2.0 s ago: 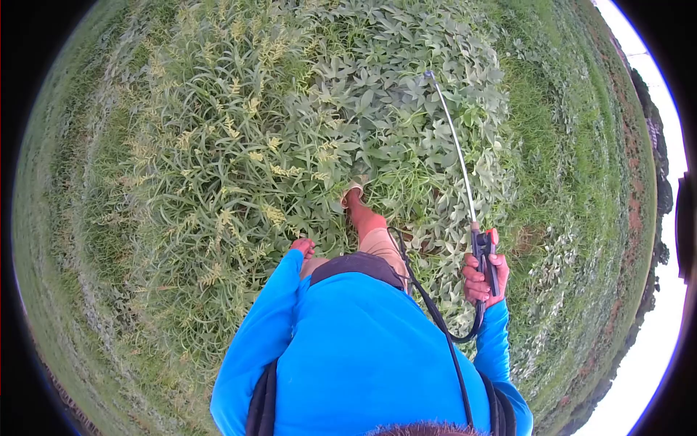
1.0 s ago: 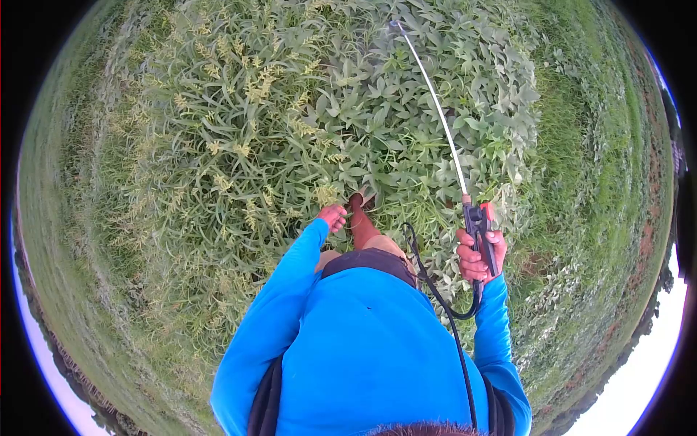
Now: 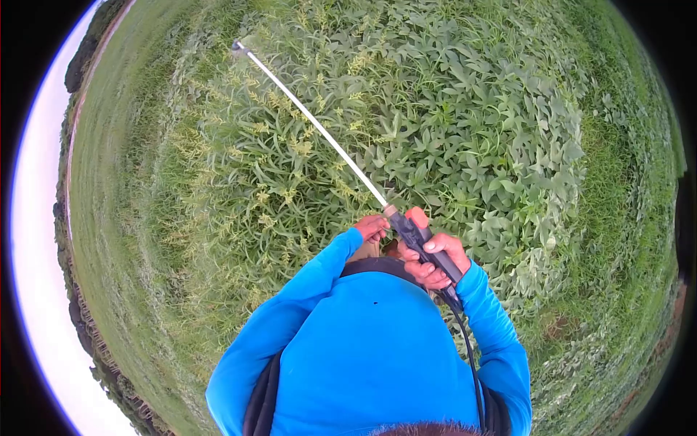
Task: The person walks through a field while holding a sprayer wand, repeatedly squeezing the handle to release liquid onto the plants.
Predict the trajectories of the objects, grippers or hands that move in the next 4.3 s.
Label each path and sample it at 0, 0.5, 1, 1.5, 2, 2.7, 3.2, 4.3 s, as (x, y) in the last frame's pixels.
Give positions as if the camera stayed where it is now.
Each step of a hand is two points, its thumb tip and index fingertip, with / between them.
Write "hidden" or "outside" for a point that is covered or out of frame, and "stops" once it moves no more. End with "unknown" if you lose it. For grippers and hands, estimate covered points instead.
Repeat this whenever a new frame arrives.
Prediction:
metal sprayer wand with black and orange handle: (362, 177) (338, 111) (438, 54) (527, 96) (542, 98) outside outside (516, 16)
left hand: (381, 221)/(385, 225) (407, 204)/(407, 209) (407, 144)/(410, 153) (401, 138)/(403, 145) (400, 143)/(400, 149) (386, 120)/(388, 126) (396, 105)/(398, 111) (404, 79)/(406, 85)
right hand: (429, 244)/(420, 256) (381, 161)/(380, 172) (457, 93)/(454, 103) (558, 166)/(551, 176) (557, 151)/(550, 162) outside/(417, 5) (479, 9)/(479, 18) (540, 37)/(534, 42)

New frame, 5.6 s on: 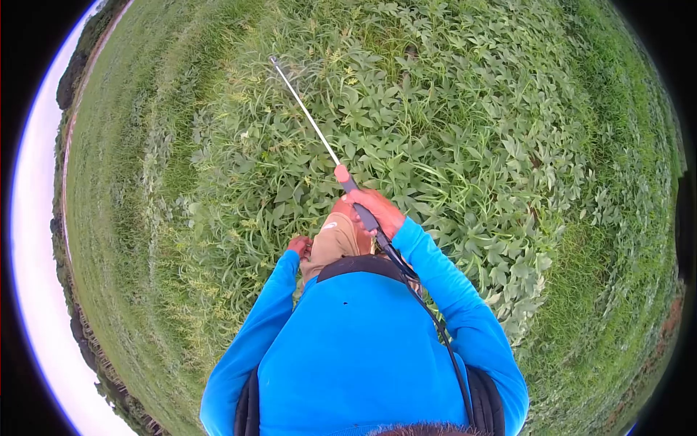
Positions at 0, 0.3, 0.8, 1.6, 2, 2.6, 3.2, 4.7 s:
metal sprayer wand with black and orange handle: (333, 157) (399, 183) (488, 198) (394, 63) (331, 13) (372, 6) (457, 54) outside
left hand: (307, 238)/(313, 243) (317, 229)/(321, 234) (335, 207)/(336, 210) (348, 190)/(350, 195) (357, 147)/(360, 152) (364, 133)/(367, 137) (375, 123)/(377, 130) (373, 103)/(374, 109)
right hand: (349, 198)/(353, 206) (413, 245)/(409, 251) (464, 262)/(461, 270) (422, 90)/(421, 104) (358, 26)/(360, 36) (389, 21)/(393, 30) (490, 85)/(494, 97) outside

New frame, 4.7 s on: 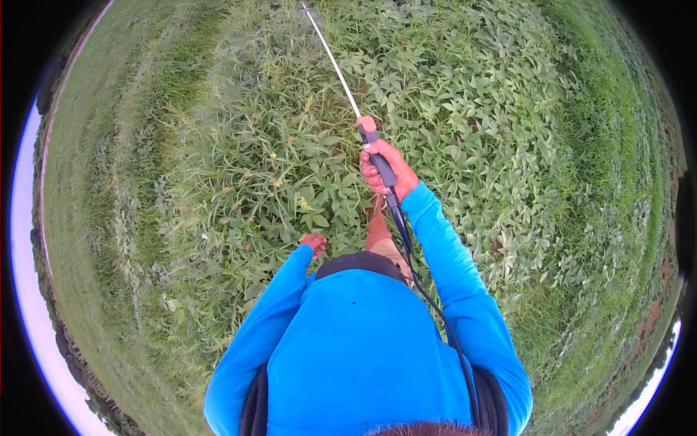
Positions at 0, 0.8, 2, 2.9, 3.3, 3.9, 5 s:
metal sprayer wand with black and orange handle: (357, 112) (468, 139) (460, 104) outside outside (428, 6) outside
left hand: (323, 236)/(325, 241) (354, 184)/(356, 191) (332, 220)/(333, 224) (318, 151)/(321, 159) (299, 159)/(302, 165) (335, 98)/(335, 106) (329, 66)/(332, 70)
right hand: (368, 146)/(370, 161) (460, 172)/(458, 182) (444, 117)/(432, 123) (364, 9)/(361, 21) outside/(358, 11) (425, 20)/(424, 31) outside

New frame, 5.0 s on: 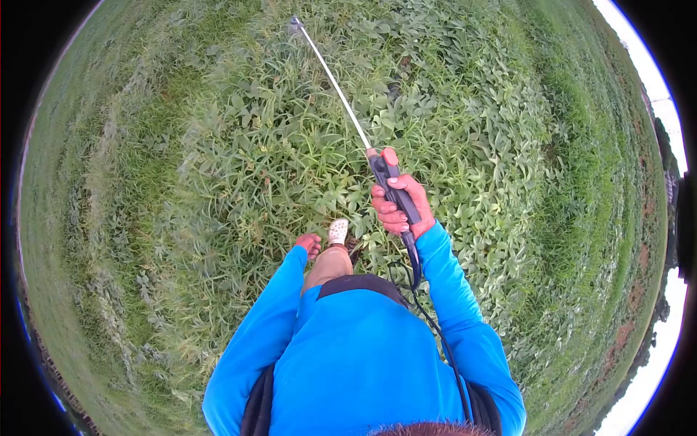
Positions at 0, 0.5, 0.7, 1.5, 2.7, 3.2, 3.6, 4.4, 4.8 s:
metal sprayer wand with black and orange handle: (363, 136) (274, 48) (297, 54) (421, 106) (457, 64) outside (456, 18) (529, 49) (502, 32)
left hand: (316, 235)/(318, 239) (298, 211)/(302, 217) (296, 209)/(299, 215) (319, 194)/(321, 200) (339, 157)/(341, 162) (348, 150)/(350, 157) (367, 123)/(367, 130) (392, 101)/(393, 108) (410, 90)/(410, 95)
right hand: (394, 180)/(387, 195) (293, 65)/(296, 83) (313, 76)/(313, 91) (451, 143)/(442, 157) (475, 86)/(468, 92) (426, 4)/(422, 13) (457, 30)/(450, 39) (524, 59)/(517, 62) (507, 44)/(506, 50)

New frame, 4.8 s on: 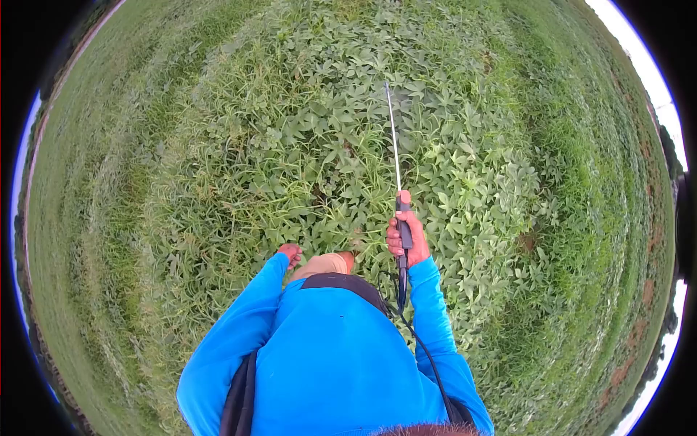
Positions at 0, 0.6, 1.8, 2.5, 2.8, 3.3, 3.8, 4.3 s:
metal sprayer wand with black and orange handle: (399, 183) (284, 86) (443, 99) (387, 40) outside (397, 10) (447, 41) (462, 29)
left hand: (299, 248)/(301, 253) (296, 222)/(298, 225) (331, 180)/(334, 185) (319, 176)/(322, 179) (329, 117)/(331, 123) (335, 95)/(337, 100) (349, 81)/(351, 88) (362, 75)/(363, 80)
right hand: (401, 213)/(397, 224) (313, 107)/(312, 121) (460, 131)/(456, 141) (407, 58)/(405, 66) (364, 7)/(364, 14) (408, 23)/(412, 30) (462, 56)/(463, 63) (464, 42)/(462, 49)

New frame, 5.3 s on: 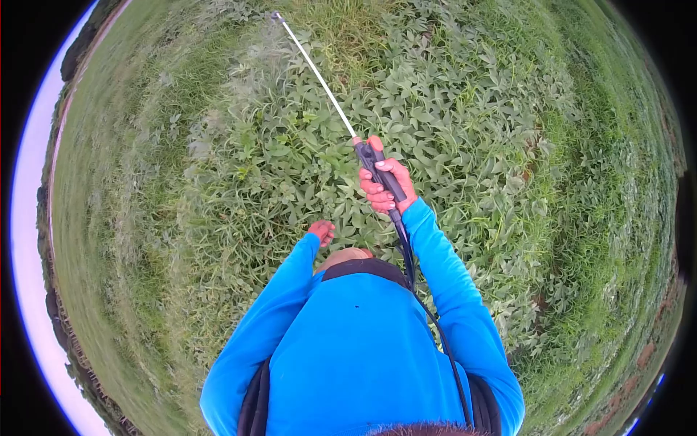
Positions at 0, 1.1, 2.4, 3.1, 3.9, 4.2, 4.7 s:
metal sprayer wand with black and orange handle: (347, 123) (486, 206) (380, 45) (398, 5) (496, 71) (511, 47) (484, 14)
left hand: (329, 222)/(332, 228) (358, 223)/(359, 229) (342, 195)/(344, 200) (348, 146)/(350, 151) (364, 152)/(365, 157) (370, 133)/(373, 140) (382, 75)/(384, 81)
right hand: (381, 163)/(374, 178) (498, 272)/(490, 280) (411, 68)/(406, 84) (405, 25)/(408, 36) (496, 99)/(496, 109) (506, 64)/(505, 72) (492, 28)/(488, 33)

